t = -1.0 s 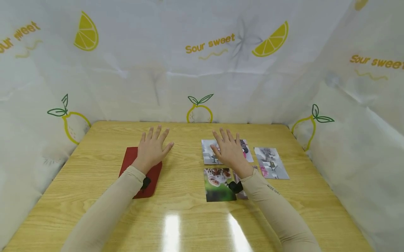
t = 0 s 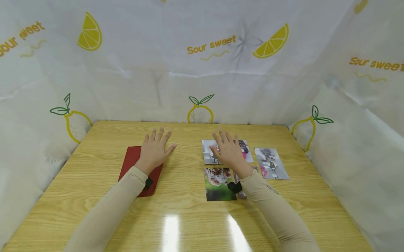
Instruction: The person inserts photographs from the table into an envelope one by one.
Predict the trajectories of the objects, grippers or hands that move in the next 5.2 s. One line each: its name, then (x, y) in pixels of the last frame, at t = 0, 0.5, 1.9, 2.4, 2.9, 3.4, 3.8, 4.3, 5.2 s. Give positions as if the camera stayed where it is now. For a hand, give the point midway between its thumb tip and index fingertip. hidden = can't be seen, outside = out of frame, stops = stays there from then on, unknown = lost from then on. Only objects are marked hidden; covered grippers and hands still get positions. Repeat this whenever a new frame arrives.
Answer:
red envelope: (139, 171) (139, 171) (139, 171) (139, 171) (140, 171) (139, 172) (140, 172) (146, 171) (167, 169)
left hand: (177, 139) (174, 147) (143, 154) (140, 167) (141, 170) (142, 171) (142, 171) (149, 171) (169, 168)
right hand: (216, 140) (217, 151) (272, 150) (276, 162) (276, 166) (276, 167) unknown

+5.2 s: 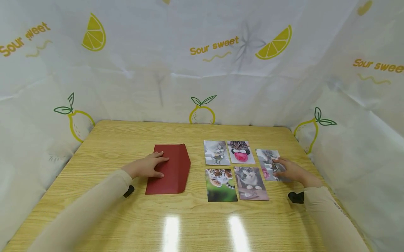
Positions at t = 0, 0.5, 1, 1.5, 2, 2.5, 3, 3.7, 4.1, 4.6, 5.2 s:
red envelope: (169, 169) (178, 168) (180, 168) stops
photo of kitten with tiny chair and pink flower: (273, 165) (273, 165) (273, 165) (273, 165) (273, 165) (273, 165) (273, 165) (272, 165) (272, 164) (275, 165) (278, 152)
left hand: (170, 168) (179, 168) unknown

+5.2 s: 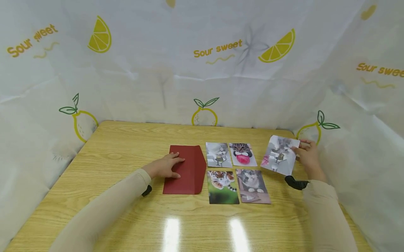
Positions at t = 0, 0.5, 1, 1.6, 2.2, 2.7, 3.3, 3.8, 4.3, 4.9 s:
photo of kitten with tiny chair and pink flower: (280, 155) (257, 148) (226, 155) (214, 162) (210, 163) (210, 164) (209, 165) (208, 168) (207, 171) (205, 171)
right hand: (300, 144) (279, 136) (248, 143) (233, 150) (230, 152) (229, 151) (227, 152) (225, 153) (223, 156) (220, 156)

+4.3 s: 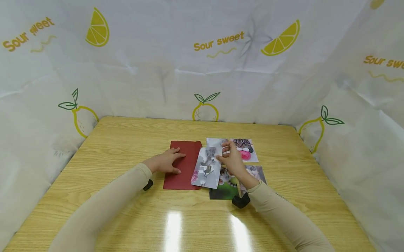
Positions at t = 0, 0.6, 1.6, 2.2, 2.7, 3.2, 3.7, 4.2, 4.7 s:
right hand: (223, 152) (220, 152) (219, 154) (218, 154) (217, 153) (217, 153) (218, 154) (217, 155) (214, 154)

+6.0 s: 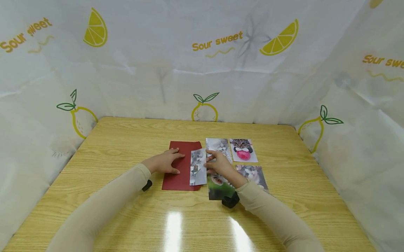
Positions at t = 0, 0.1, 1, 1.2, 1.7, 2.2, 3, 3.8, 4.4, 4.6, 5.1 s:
right hand: (209, 157) (209, 157) (205, 158) (205, 158) (202, 159) (201, 161) (199, 163) (198, 164) stops

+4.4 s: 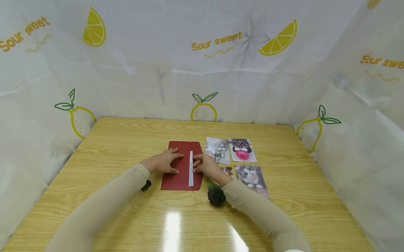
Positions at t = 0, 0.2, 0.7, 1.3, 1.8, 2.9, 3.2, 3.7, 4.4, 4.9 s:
right hand: (196, 165) (196, 165) (196, 165) (195, 164) (195, 163) (248, 147) (259, 153) (264, 166) (264, 171) (264, 173)

